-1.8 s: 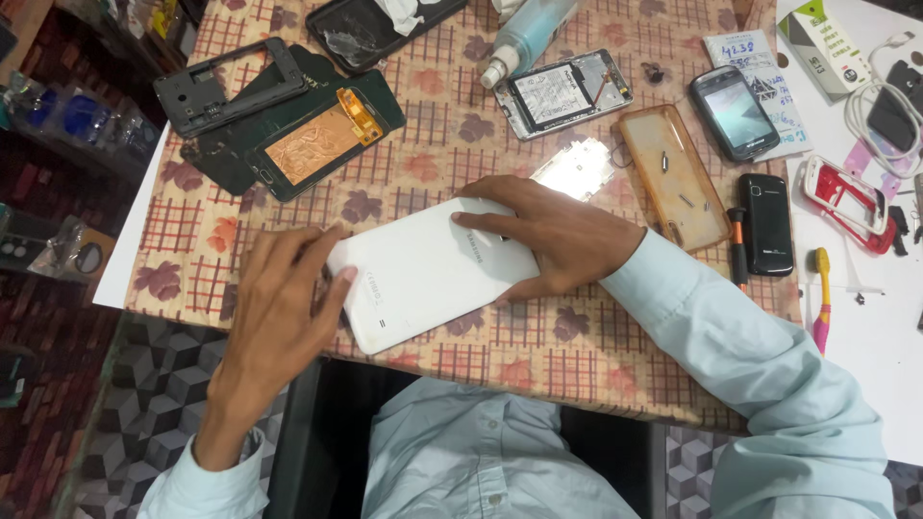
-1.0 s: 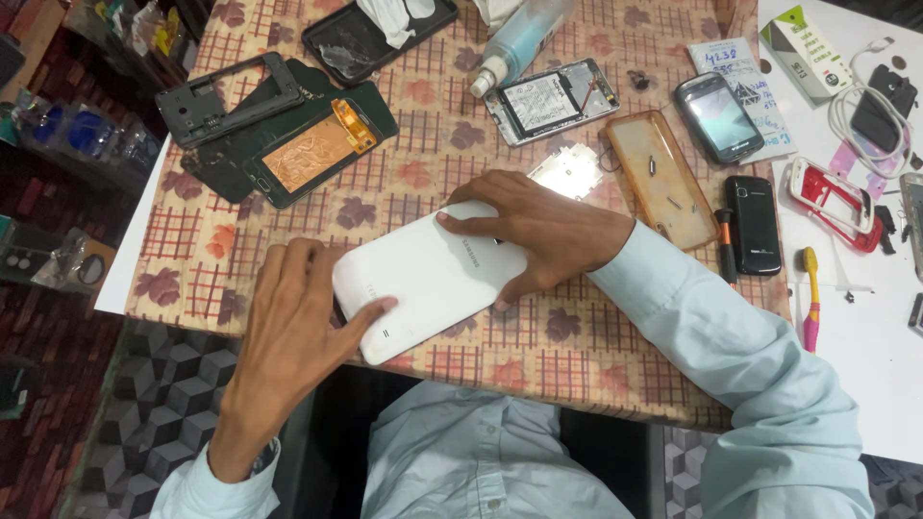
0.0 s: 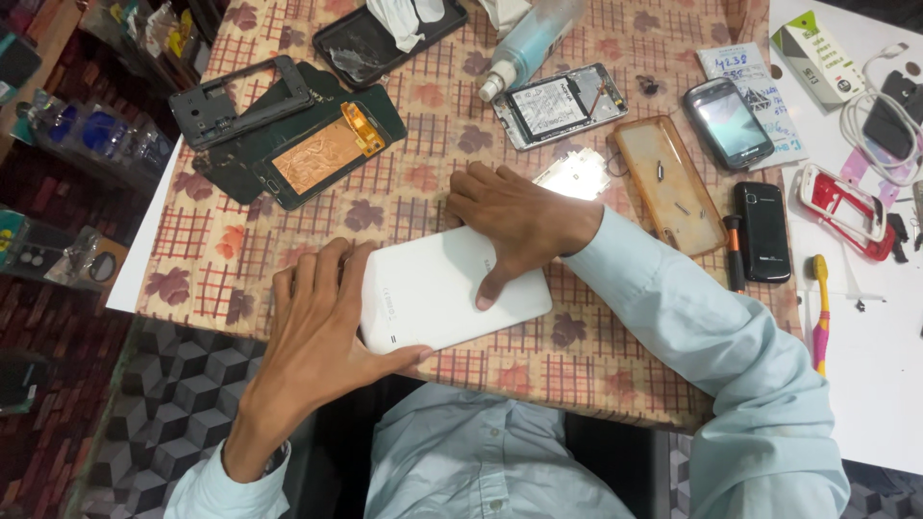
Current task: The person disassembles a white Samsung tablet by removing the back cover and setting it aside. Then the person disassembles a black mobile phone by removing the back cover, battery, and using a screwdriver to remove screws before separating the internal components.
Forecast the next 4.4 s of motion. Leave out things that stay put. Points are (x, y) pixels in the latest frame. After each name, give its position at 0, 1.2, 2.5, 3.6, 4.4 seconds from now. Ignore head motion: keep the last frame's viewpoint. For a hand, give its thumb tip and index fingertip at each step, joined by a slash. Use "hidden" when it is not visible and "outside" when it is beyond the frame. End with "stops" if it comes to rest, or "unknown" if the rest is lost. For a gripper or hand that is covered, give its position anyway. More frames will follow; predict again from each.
white Samsung tablet: (453, 288) (447, 272) (442, 265) (419, 248) (422, 240)
left hand: (420, 359)/(366, 250) (377, 261)/(371, 255) (337, 242)/(352, 245) (423, 317)/(411, 217) (367, 288)/(371, 256)
right hand: (491, 306)/(467, 223) (531, 243)/(532, 234) (532, 273)/(524, 244) (486, 268)/(499, 183) (511, 223)/(518, 208)

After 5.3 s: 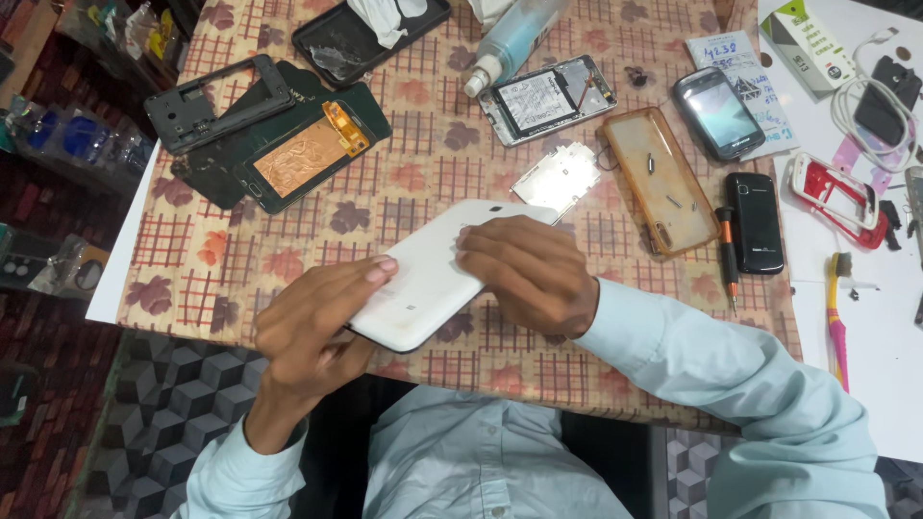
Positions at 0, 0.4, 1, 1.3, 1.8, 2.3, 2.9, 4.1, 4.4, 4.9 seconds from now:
white Samsung tablet: (444, 270) (425, 247) (449, 236) (445, 232) (476, 237) (455, 229) (481, 232) (411, 243) (397, 234) (389, 218)
left hand: (384, 294)/(377, 265) (411, 292)/(415, 275) (430, 332)/(430, 271) (452, 282)/(459, 268) (452, 272)/(473, 244) (451, 268)/(453, 238) (381, 238)/(388, 196) (314, 301)/(340, 254) (309, 276)/(342, 221) (298, 272)/(331, 216)
right hand: (473, 259)/(464, 255) (485, 255)/(475, 235) (526, 238)/(507, 231) (509, 257)/(501, 235) (521, 277)/(520, 258) (499, 291)/(502, 267) (546, 264)/(544, 250) (498, 251)/(504, 220) (488, 225)/(480, 203) (478, 202)/(462, 183)

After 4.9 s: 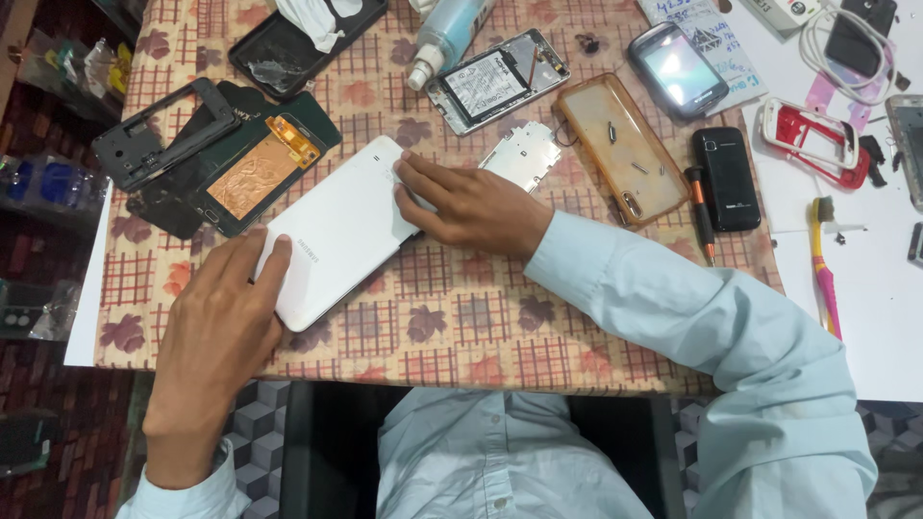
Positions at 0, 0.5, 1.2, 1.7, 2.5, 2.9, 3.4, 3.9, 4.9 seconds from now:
white Samsung tablet: (339, 232) (337, 230) (302, 196) (314, 223) (318, 234) (310, 238) (307, 236) (301, 238) (318, 241)
left hand: (256, 301)/(277, 241) (266, 289)/(291, 257) (245, 254)/(223, 236) (236, 317)/(247, 270) (249, 338)/(278, 280) (315, 344)/(264, 265) (316, 339)/(227, 262) (311, 325)/(227, 266) (318, 336)/(253, 259)
right hand: (430, 201)/(409, 185) (414, 191)/(401, 172) (378, 137)/(374, 110) (395, 152)/(401, 153) (417, 197)/(392, 192) (401, 199)/(366, 193) (373, 271)/(286, 202) (374, 273)/(288, 206) (397, 251)/(322, 182)

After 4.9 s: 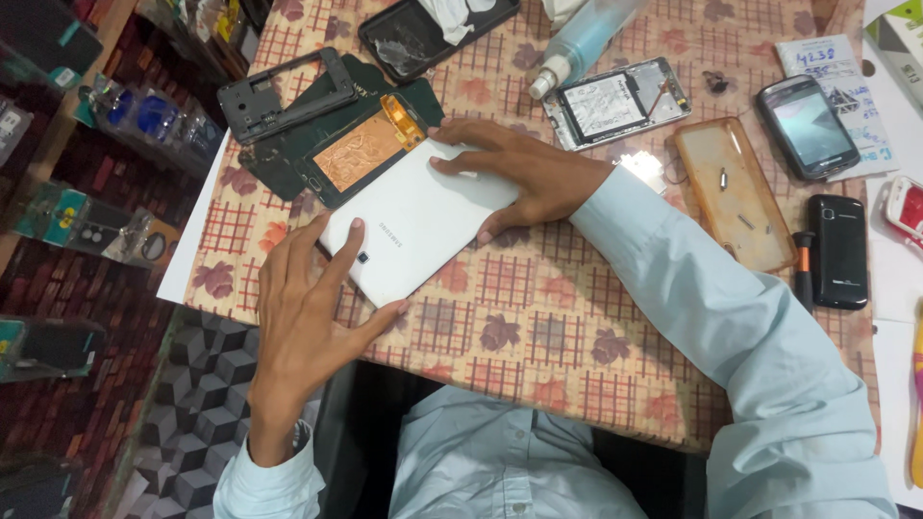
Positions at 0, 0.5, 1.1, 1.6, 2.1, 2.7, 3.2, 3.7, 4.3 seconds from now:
black touchscreen mobile phone: (806, 127) (806, 127) (710, 178) (635, 301) (654, 295) (583, 350) (568, 364) (536, 341) (499, 330)
left hand: (398, 310)/(360, 223) (415, 306)/(358, 222) (428, 306)/(384, 227) (515, 369)/(513, 309) (517, 372)/(515, 318) (559, 410)/(564, 349) (530, 383)/(559, 359) (547, 375)/(521, 281) (465, 268)/(526, 272)
right hand: (487, 246)/(433, 164) (494, 249)/(459, 168) (675, 266)/(694, 250) (646, 347)/(621, 256) (643, 336)/(627, 256) (595, 374)/(590, 357) (607, 396)/(590, 339) (601, 364)/(601, 348) (485, 420)/(508, 336)

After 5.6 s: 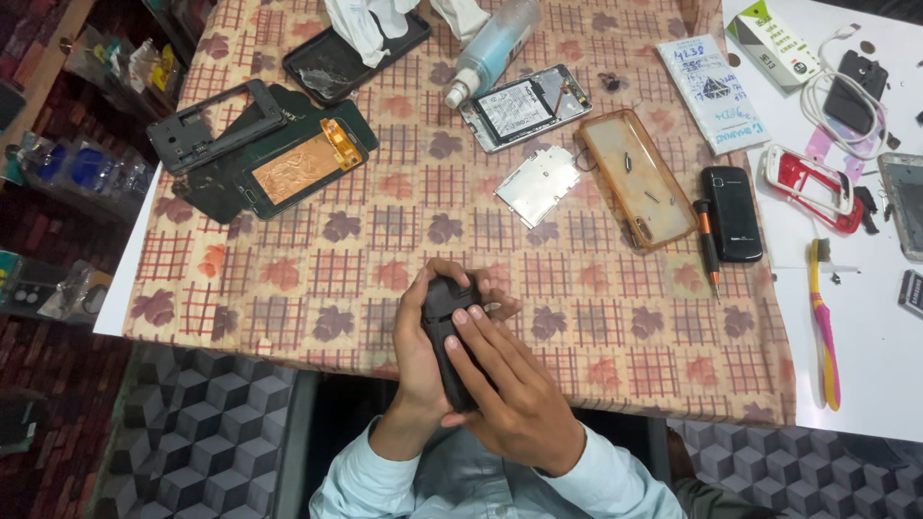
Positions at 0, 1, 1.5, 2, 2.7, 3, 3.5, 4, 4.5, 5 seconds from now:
black touchscreen mobile phone: (456, 340) (432, 327) (422, 322) (442, 331) (439, 334) (452, 337) (500, 324) (513, 332) (499, 335) (509, 332)
black phone back cover: (463, 360) (611, 283) (602, 259) stops
left hand: (419, 276)/(460, 285) (388, 278)/(411, 276) (364, 276)/(400, 274) (382, 292)/(422, 287) (377, 283)/(421, 286) (392, 299)/(448, 278) (471, 311)/(465, 293) (463, 327)/(482, 306) (444, 307)/(468, 290) (438, 316)/(474, 287)
right hand: (439, 419)/(454, 337) (636, 279)/(629, 245) (610, 274)/(621, 252) (456, 406)/(457, 354) (480, 371)/(469, 366) (482, 390)/(496, 369) (550, 332)/(552, 312) (551, 344)/(561, 320) (572, 339)/(547, 316) (580, 331)/(550, 310)

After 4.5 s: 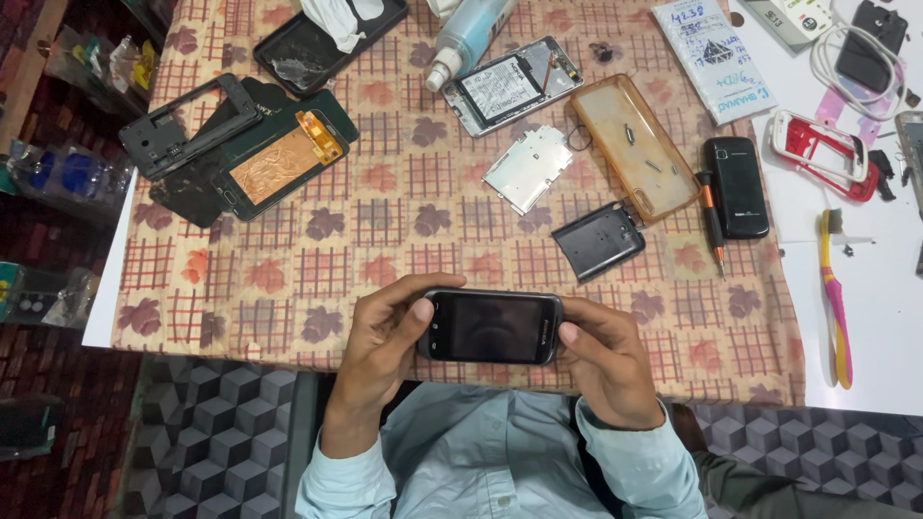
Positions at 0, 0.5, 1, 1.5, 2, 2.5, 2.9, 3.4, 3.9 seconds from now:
black touchscreen mobile phone: (490, 327) (500, 324) (489, 311) (497, 341) (521, 343) (521, 361) (519, 365) stops
left hand: (429, 303)/(455, 283) (424, 313)/(462, 278) (440, 325)/(459, 280) (442, 324)/(471, 295) (487, 333)/(477, 297) (537, 371)/(497, 332) (529, 375)/(497, 339) (512, 381)/(509, 361) (501, 370)/(483, 358)
right hand: (568, 328)/(542, 304) (576, 319)/(545, 297) (501, 361)/(537, 290) (470, 389)/(480, 313) (546, 362)/(511, 312) (565, 366)/(515, 339) (564, 373)/(513, 348) (551, 382)/(506, 346) (536, 375)/(496, 346)

